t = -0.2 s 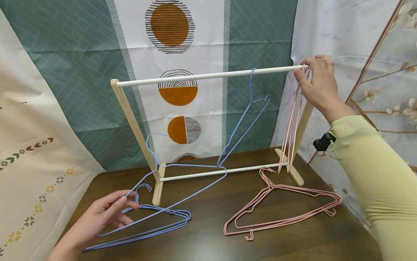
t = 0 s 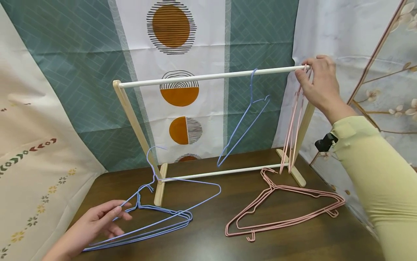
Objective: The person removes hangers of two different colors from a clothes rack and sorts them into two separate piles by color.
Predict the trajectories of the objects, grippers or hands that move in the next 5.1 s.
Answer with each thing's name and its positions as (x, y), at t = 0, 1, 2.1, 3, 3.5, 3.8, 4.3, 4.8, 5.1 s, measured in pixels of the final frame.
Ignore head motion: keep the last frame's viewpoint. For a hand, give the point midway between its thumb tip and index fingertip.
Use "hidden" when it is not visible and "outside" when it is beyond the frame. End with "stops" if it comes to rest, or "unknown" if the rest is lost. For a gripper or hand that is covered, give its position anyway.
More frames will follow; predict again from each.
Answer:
blue wire hanger: (158, 201) (133, 220) (137, 221) stops
left hand: (123, 209) (92, 225) (101, 214) (140, 180) (166, 166) (181, 159) (203, 149) (225, 145) (229, 143)

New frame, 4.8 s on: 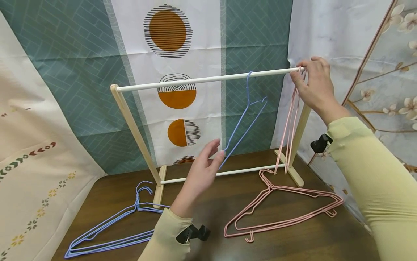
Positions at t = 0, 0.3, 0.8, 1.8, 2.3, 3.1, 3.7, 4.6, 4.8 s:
blue wire hanger: (245, 123) (245, 123) (245, 122) (242, 119) (232, 118) (201, 143) (178, 171) (150, 211) (143, 215)
left hand: (221, 146) (226, 144) (228, 142) (222, 139) (209, 142) (169, 163) (141, 186) (102, 220) (94, 224)

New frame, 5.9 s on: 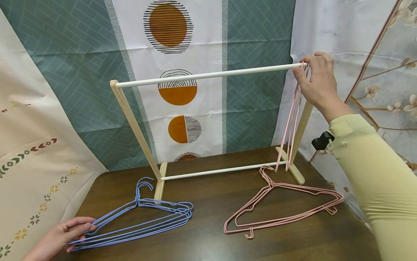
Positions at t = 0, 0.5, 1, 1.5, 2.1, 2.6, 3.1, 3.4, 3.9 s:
left hand: (89, 225) (89, 222) (76, 222) (86, 206) (123, 185) (148, 175) (175, 167) (191, 161) (218, 155)
right hand: (297, 64) (297, 64) (297, 64) (298, 64) (300, 59) (306, 57) (313, 58) stops

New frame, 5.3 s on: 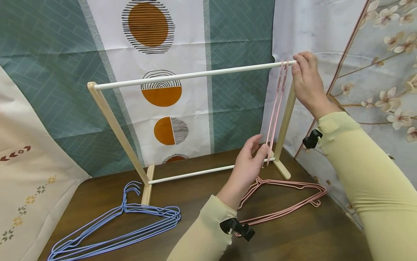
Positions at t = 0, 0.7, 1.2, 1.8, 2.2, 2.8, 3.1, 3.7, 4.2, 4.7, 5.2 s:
pink wire hanger: (273, 118) (274, 116) (269, 111) (256, 108) (246, 112) (238, 129) (238, 143) (240, 162) (256, 175) (266, 182) (271, 185)
left hand: (264, 139) (267, 141) (259, 134) (246, 134) (230, 143) (212, 163) (210, 171) (210, 182) (221, 188) (235, 192) (237, 196)

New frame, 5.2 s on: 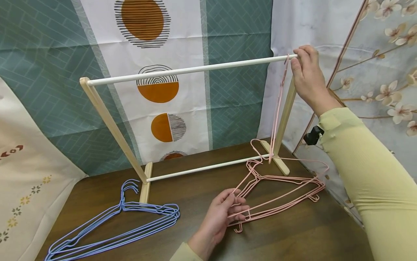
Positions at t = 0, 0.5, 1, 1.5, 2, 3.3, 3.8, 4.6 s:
pink wire hanger: (271, 182) (267, 190) (270, 193) (266, 194) stops
pink wire hanger: (278, 112) (278, 112) (278, 112) (278, 112) (278, 112) (278, 112) (276, 108) (262, 104)
left hand: (236, 193) (235, 198) (232, 202) (227, 191) (245, 159) (275, 138) (270, 132) (256, 133)

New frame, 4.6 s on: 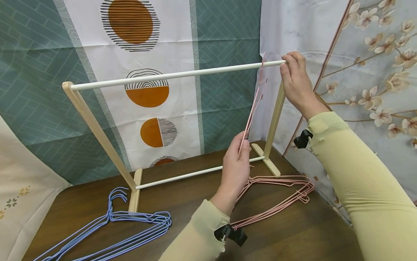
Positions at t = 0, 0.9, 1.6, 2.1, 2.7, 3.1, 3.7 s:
pink wire hanger: (253, 109) (240, 121) (224, 140) (231, 154) (253, 177) (261, 184) (260, 194)
left hand: (247, 136) (216, 153) (192, 171) (194, 179) (217, 191) (226, 196) (222, 205)

